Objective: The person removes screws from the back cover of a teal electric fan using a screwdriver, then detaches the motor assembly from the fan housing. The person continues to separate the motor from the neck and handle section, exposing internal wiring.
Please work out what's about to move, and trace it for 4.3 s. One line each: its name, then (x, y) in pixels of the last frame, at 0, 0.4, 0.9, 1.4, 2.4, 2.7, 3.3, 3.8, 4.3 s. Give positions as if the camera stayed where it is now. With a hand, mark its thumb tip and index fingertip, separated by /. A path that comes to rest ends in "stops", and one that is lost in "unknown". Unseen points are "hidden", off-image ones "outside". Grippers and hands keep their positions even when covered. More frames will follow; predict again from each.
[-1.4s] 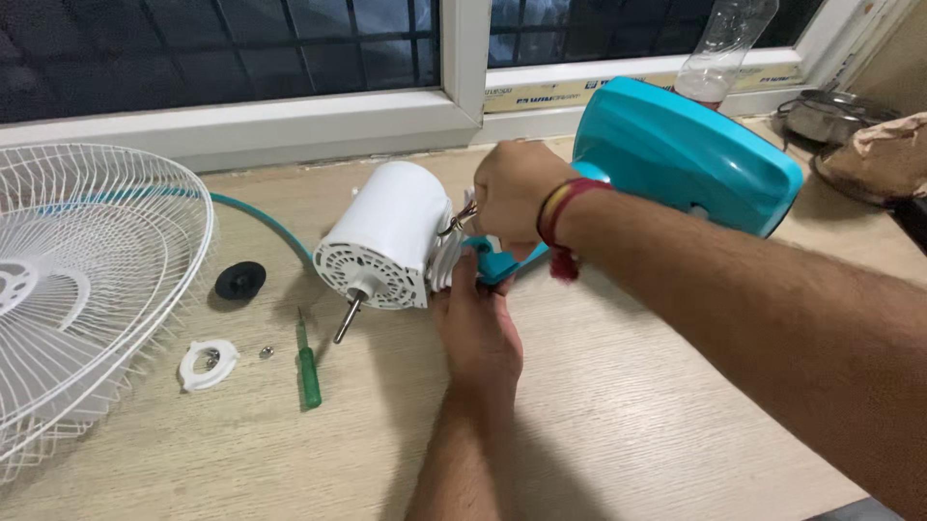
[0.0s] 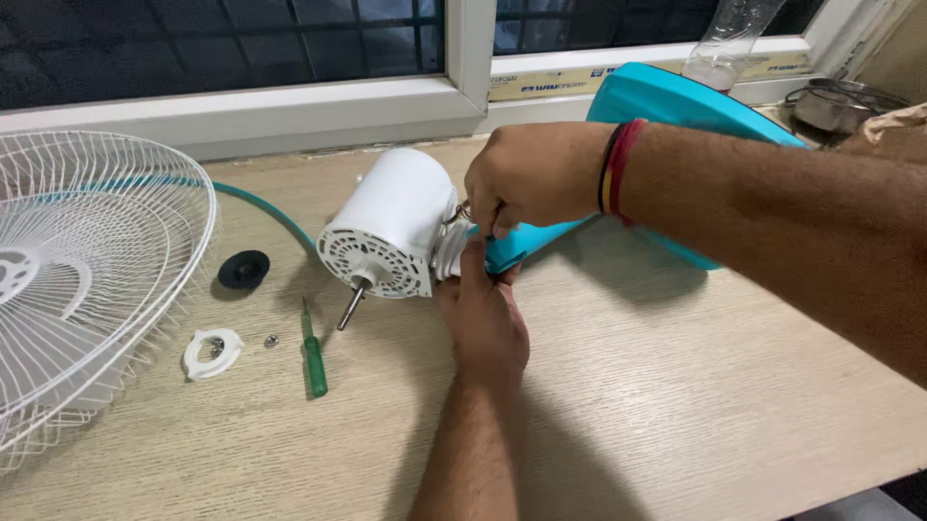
teal fan base with neck: (669, 113) (667, 107) (670, 151) (681, 133) (686, 129) (680, 149) (679, 146) (682, 141) (678, 154)
white wing screw knob: hidden (503, 233) (494, 233) (484, 232) (499, 228) (501, 228) (505, 229) (513, 224) hidden
left hand: (474, 235)/(470, 218) (474, 233)/(473, 227) (474, 231)/(482, 233) (472, 236)/(476, 225) (478, 235)/(474, 219) (477, 239)/(482, 234) (475, 234)/(475, 228) (477, 234)/(477, 223) (479, 231)/(483, 228)
right hand: (503, 227)/(489, 230) (500, 226)/(491, 226) (475, 219)/(483, 226) (490, 242)/(494, 230) (498, 232)/(489, 215) (497, 229)/(478, 213) (499, 231)/(489, 221) (491, 219)/(475, 205) (489, 215)/(486, 212)

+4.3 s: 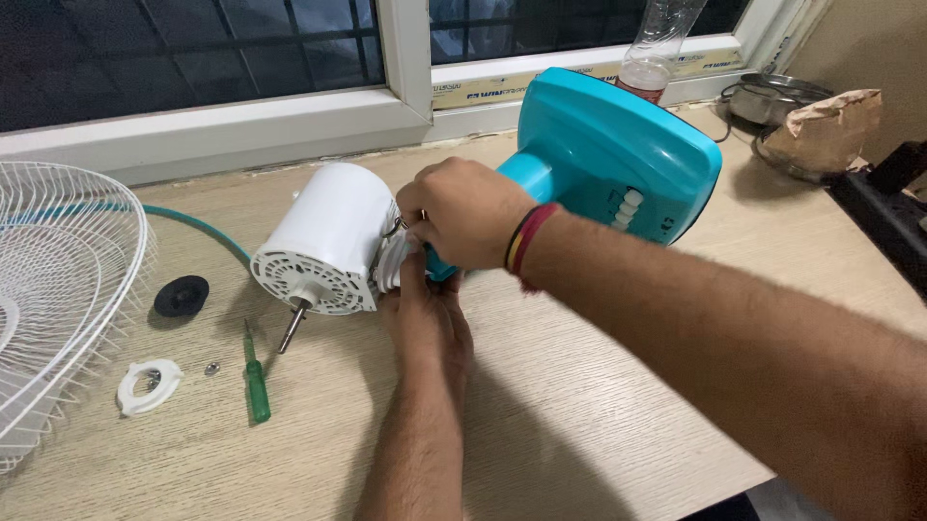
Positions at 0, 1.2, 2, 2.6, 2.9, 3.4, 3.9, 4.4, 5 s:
teal fan base with neck: (601, 159) (597, 161) (601, 171) (602, 159) (627, 157) (637, 162) (632, 181) (637, 181) (635, 169)
white fan motor assembly: (326, 240) (324, 243) (320, 246) (314, 248) (316, 256) (314, 250) (313, 246) (318, 225) (313, 233)
left hand: (416, 246)/(424, 241) (394, 252)/(416, 243) (337, 345)/(270, 292) (277, 287)/(273, 277) (260, 270)/(266, 255) (255, 280)/(240, 255) (339, 274)/(400, 273) (324, 243)/(395, 227) (322, 242)/(394, 226)
right hand: (423, 230)/(421, 227) (474, 286)/(496, 223) (455, 263)/(408, 224) (448, 258)/(396, 175) (449, 244)/(398, 156) (449, 254)/(395, 165) (439, 264)/(385, 177) (432, 270)/(376, 179) (393, 211)/(389, 197)

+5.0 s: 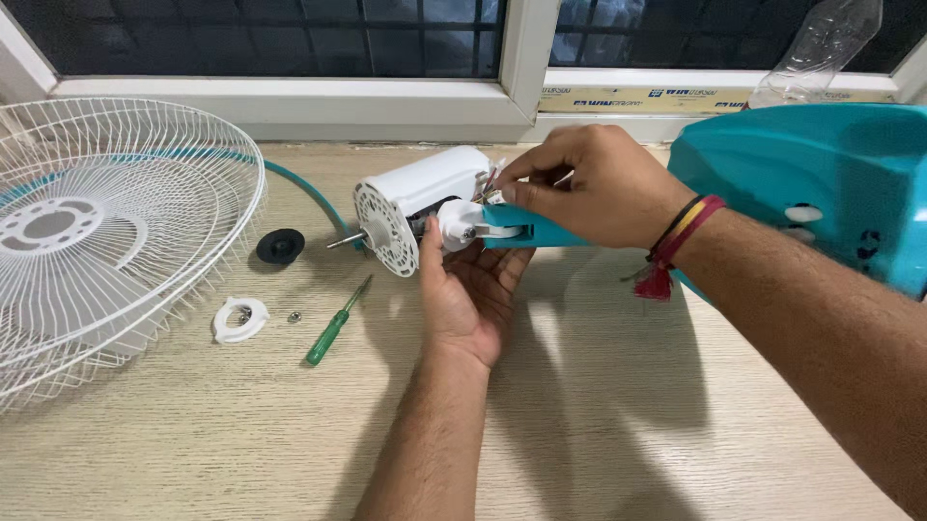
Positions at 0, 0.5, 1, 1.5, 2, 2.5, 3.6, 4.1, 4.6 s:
teal fan base with neck: (782, 195) (753, 181) (773, 214) (811, 250) (848, 254) (845, 246) (830, 238) (824, 244) (850, 245)
white fan motor assembly: (417, 207) (419, 215) (435, 213) (456, 215) (463, 215) (465, 213) (473, 215) (471, 216) (479, 217)
white wing screw knob: hidden (528, 204) (544, 229) (544, 229) (568, 217) (573, 203) (569, 214) (570, 215) (584, 223)
left hand: (425, 217)/(491, 215) (443, 232)/(489, 221) (444, 283)/(448, 296) (473, 233)/(430, 188) (486, 241)/(434, 205) (483, 240)/(434, 203) (489, 239)/(440, 199) (480, 241)/(433, 202) (486, 239)/(443, 200)
right hand: (504, 197)/(500, 183) (520, 231)/(506, 197) (560, 285)/(510, 210) (559, 279)/(525, 191) (563, 227)/(556, 204) (545, 221)/(556, 205) (601, 275)/(576, 197) (589, 277)/(588, 218) (588, 234)/(572, 215)

